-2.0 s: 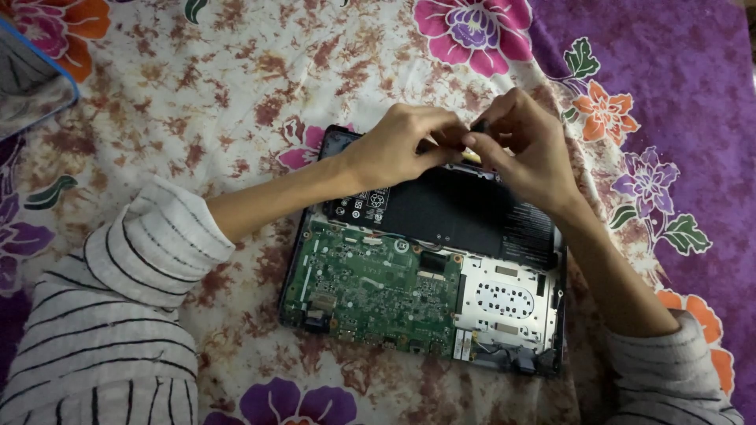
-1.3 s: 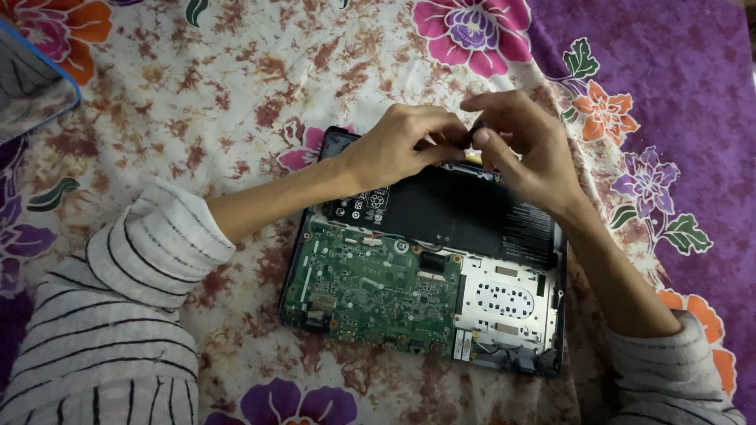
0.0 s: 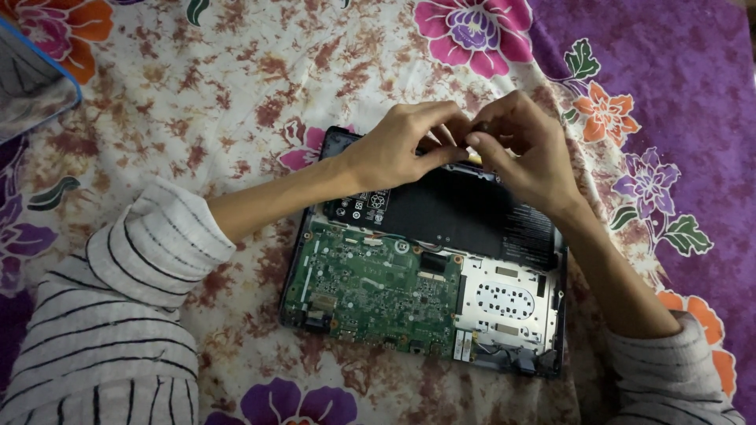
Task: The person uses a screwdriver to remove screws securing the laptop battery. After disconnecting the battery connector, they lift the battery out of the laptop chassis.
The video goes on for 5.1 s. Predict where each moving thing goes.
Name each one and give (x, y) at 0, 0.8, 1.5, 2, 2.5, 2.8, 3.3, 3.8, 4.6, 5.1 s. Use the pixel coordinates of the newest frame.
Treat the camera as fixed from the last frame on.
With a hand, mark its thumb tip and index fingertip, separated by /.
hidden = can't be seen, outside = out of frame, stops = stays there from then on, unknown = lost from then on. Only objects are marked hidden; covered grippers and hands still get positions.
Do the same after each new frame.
small black-handled screwdriver: (478, 129) (479, 127) (558, 153) (554, 152) (549, 155) (544, 155) (545, 152) (538, 146) stops
thin yellow-handled brush: (471, 157) (471, 157) (484, 159) (488, 161) (484, 161) (483, 161) (475, 157) (474, 157) (475, 159) (480, 139)
left hand: (469, 153)/(474, 137) (464, 148)/(468, 137) (456, 147)/(465, 153) (452, 156)/(460, 162) (449, 157)/(454, 163) (447, 157)/(452, 163) (431, 140)/(461, 140) (447, 150)/(464, 141) (448, 150)/(462, 144) (445, 138)/(462, 133)
right hand: (468, 137)/(470, 118) (462, 139)/(461, 121) (583, 143)/(564, 142) (559, 149)/(543, 149) (545, 156)/(538, 154) (544, 160)/(523, 155) (551, 157)/(520, 147) (536, 155)/(557, 114) (525, 159)/(545, 118) (528, 161)/(551, 118)

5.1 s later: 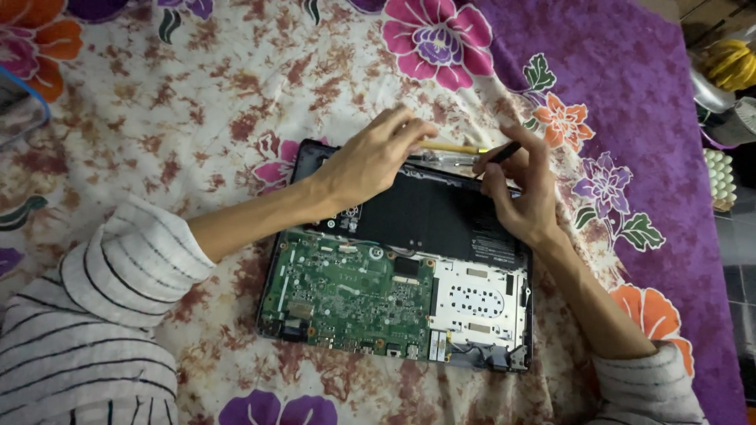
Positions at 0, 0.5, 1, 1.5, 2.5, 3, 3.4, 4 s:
thin yellow-handled brush: (446, 146) (448, 145) (443, 145) (437, 130) (397, 101) (404, 110) (412, 109) (422, 128)
left hand: (414, 146)/(430, 141) (400, 143)/(433, 147) (428, 143)/(442, 121) (418, 121)/(411, 88) (392, 64)/(390, 45) (412, 98)/(413, 77) (397, 71)/(391, 61) (389, 102)/(384, 99)
right hand: (493, 166)/(511, 125) (490, 167)/(514, 121) (498, 166)/(507, 127) (495, 164)/(512, 121) (496, 161)/(508, 133) (497, 162)/(508, 134) (499, 161)/(510, 137) (491, 164)/(509, 141)

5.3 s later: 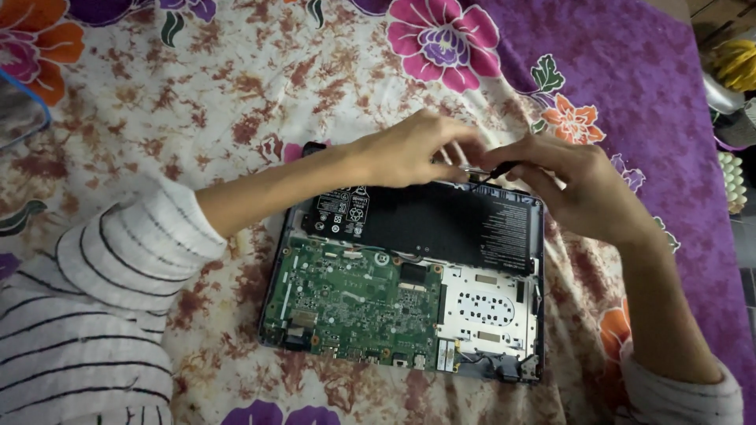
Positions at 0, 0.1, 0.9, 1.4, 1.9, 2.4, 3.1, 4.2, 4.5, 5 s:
small black-handled screwdriver: (497, 171) (500, 169) (510, 167) (505, 152) (505, 164) (496, 165) (505, 160) stops
left hand: (467, 182)/(494, 152) (476, 183)/(504, 142) (510, 197)/(536, 115) (512, 178)/(534, 91) (512, 190)/(528, 127) (506, 186)/(515, 130) (510, 183)/(518, 126) (511, 179)/(509, 161) stops
right hand: (513, 170)/(485, 159) (509, 172)/(488, 163) (515, 152)/(516, 151) (515, 149)/(499, 142) (520, 164)/(514, 165) (513, 159)/(512, 164) (518, 165)/(507, 160) (510, 173)/(504, 154) (517, 164)/(511, 168) (513, 170)/(506, 165)

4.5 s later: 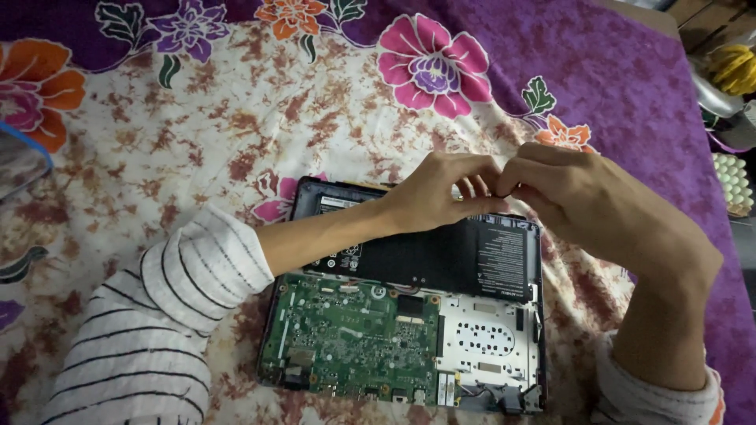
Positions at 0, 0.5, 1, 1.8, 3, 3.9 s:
small black-handled screwdriver: (508, 192) (504, 194) (506, 192) (509, 190) (542, 240) (590, 264)
left hand: (506, 212)/(502, 193) (505, 211)/(502, 195) (506, 209)/(498, 190) (511, 216)/(500, 191) (352, 258)/(372, 205) (338, 259)/(355, 193)
right hand: (511, 197)/(505, 200) (506, 203)/(500, 197) (500, 209)/(491, 199) (508, 213)/(489, 187) (545, 231)/(544, 230) (583, 260)/(583, 268)

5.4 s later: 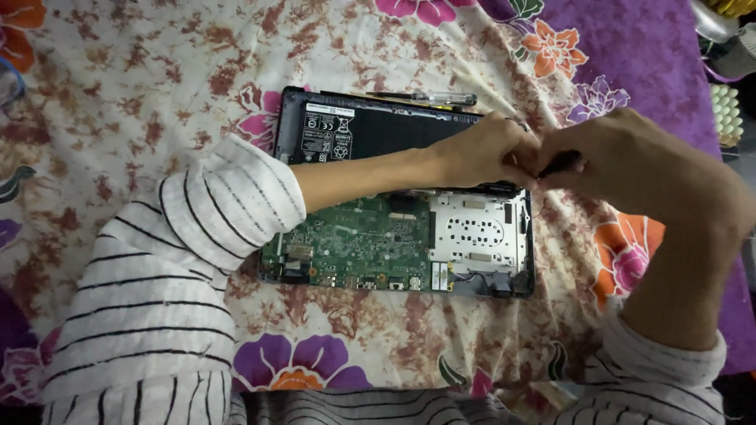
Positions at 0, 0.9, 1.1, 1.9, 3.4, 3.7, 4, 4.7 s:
left hand: (539, 192)/(538, 184) (536, 195)/(538, 186) (530, 191)/(540, 184) (524, 190)/(532, 185) (526, 196)/(526, 189) (527, 196)/(526, 188) (528, 196)/(525, 188) (521, 203)/(525, 191)
right hand: (552, 193)/(537, 183) (561, 170)/(569, 188) (564, 173)/(558, 180) (555, 173)/(556, 165) (555, 175)/(543, 162) (562, 171)/(552, 173) (570, 164)/(558, 165) (561, 184)/(550, 176)

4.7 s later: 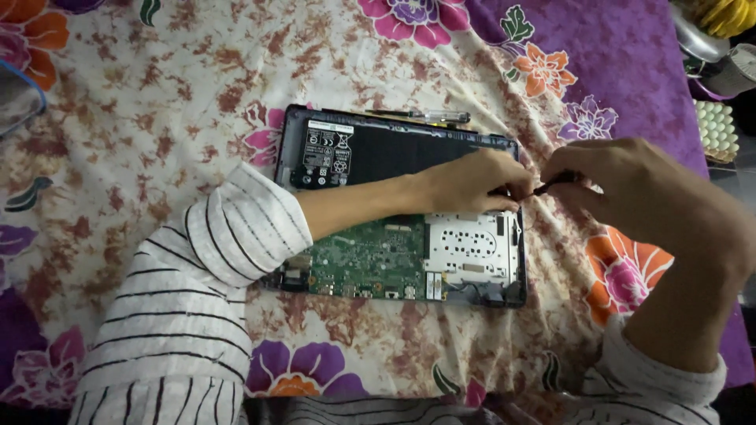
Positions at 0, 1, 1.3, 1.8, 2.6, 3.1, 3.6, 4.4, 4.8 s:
left hand: (517, 214)/(521, 203) (517, 196)/(523, 199) (502, 190)/(508, 206) (499, 191)/(508, 204) (508, 193)/(513, 201) (507, 192)/(513, 201) (505, 191)/(511, 200) (509, 186)/(512, 194) (519, 200)/(514, 194)
right hand: (555, 196)/(545, 189) (562, 200)/(552, 188) (561, 197)/(553, 189) (562, 193)/(557, 194) (565, 200)/(554, 192) (561, 201)/(553, 194) (562, 203)/(560, 201) (566, 194)/(556, 198) (558, 198)/(542, 188)

